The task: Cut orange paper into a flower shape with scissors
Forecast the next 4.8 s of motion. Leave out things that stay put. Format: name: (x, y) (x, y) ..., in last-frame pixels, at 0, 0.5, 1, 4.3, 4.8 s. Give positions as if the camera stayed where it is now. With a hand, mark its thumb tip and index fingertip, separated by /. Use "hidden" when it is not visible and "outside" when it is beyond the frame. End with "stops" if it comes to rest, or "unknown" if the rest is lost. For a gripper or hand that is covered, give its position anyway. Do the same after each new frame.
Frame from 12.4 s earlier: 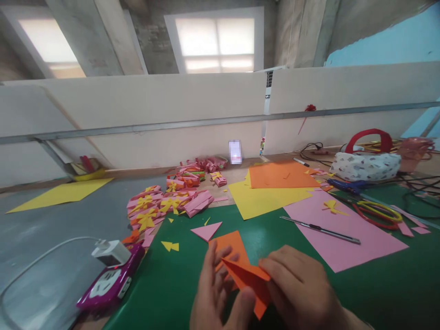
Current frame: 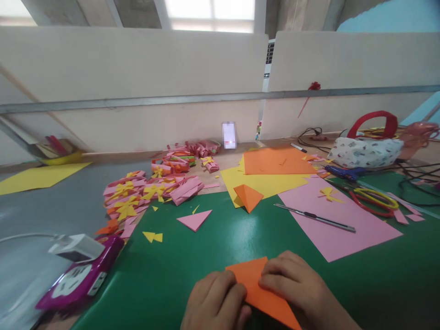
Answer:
orange paper piece: (256, 284) (258, 270) (260, 263) hidden hidden
metal utility knife: (317, 218) (317, 218) (317, 218) (333, 272) (322, 286)
right hand: (274, 289)/(263, 293) (276, 270)/(267, 273) (275, 270)/(274, 272) (359, 281)/(340, 268) (341, 285)/(342, 293)

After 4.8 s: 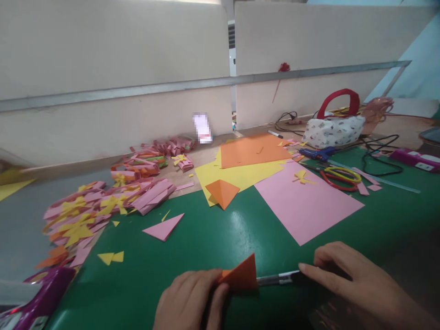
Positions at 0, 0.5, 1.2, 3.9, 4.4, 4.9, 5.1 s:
orange paper piece: hidden hidden (235, 260) hidden (232, 269) stops
metal utility knife: (292, 276) (271, 267) (271, 268) (247, 286) (245, 290) (246, 294) (249, 292)
right hand: (312, 268)/(313, 275) (300, 271)/(276, 266) (292, 272)/(272, 266) (267, 293)/(253, 289) (266, 296)/(247, 290) (268, 300)/(252, 294) (269, 298)/(255, 295)

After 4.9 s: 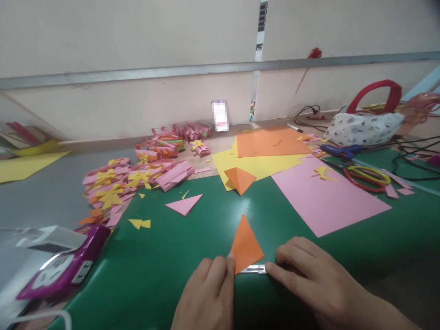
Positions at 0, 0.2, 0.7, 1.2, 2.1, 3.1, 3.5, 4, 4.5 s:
orange paper piece: (245, 247) (245, 247) (244, 248) (244, 248) (243, 256) (236, 226) (241, 229) (250, 236) (244, 225)
metal utility knife: (265, 269) (266, 268) (265, 270) (264, 272) (262, 270) (259, 241) (256, 245) (266, 240) (297, 224)
left hand: (223, 286)/(235, 256) (222, 286)/(235, 256) (227, 308)/(234, 268) (225, 303)/(233, 275) (222, 287)/(238, 274) (226, 254)/(234, 237) (220, 251)/(228, 225) (232, 245)/(235, 238) (227, 233)/(225, 241)
right hand: (286, 277)/(268, 271) (286, 276)/(270, 273) (286, 278)/(268, 272) (284, 278)/(266, 274) (278, 268)/(265, 270) (278, 242)/(259, 242) (277, 244)/(255, 244) (289, 241)/(265, 240) (321, 233)/(296, 225)

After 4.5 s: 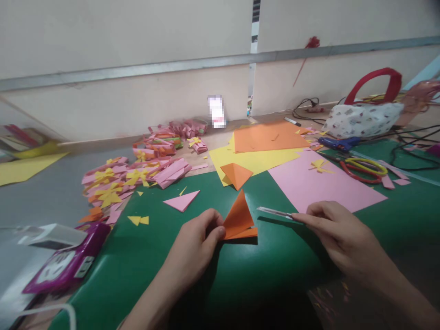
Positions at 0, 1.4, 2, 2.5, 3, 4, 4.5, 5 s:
orange paper piece: (240, 219) (241, 216) (245, 218) (249, 221) (245, 218) (237, 224) (251, 241) (246, 235)
metal utility knife: (291, 216) (270, 232) (278, 224) (279, 227) (289, 224) (271, 226) (280, 232) (290, 258)
left hand: (223, 227)/(221, 235) (228, 229)/(228, 234) (229, 231)/(229, 238) (232, 233)/(231, 239) (227, 232)/(228, 238) (210, 242)/(218, 244) (229, 254)/(235, 247) (228, 248)/(232, 246)
right hand: (315, 225)/(291, 218) (294, 240)/(272, 237) (301, 232)/(277, 227) (305, 233)/(278, 228) (314, 235)/(293, 231) (282, 242)/(270, 233) (305, 242)/(286, 235) (322, 283)/(296, 263)

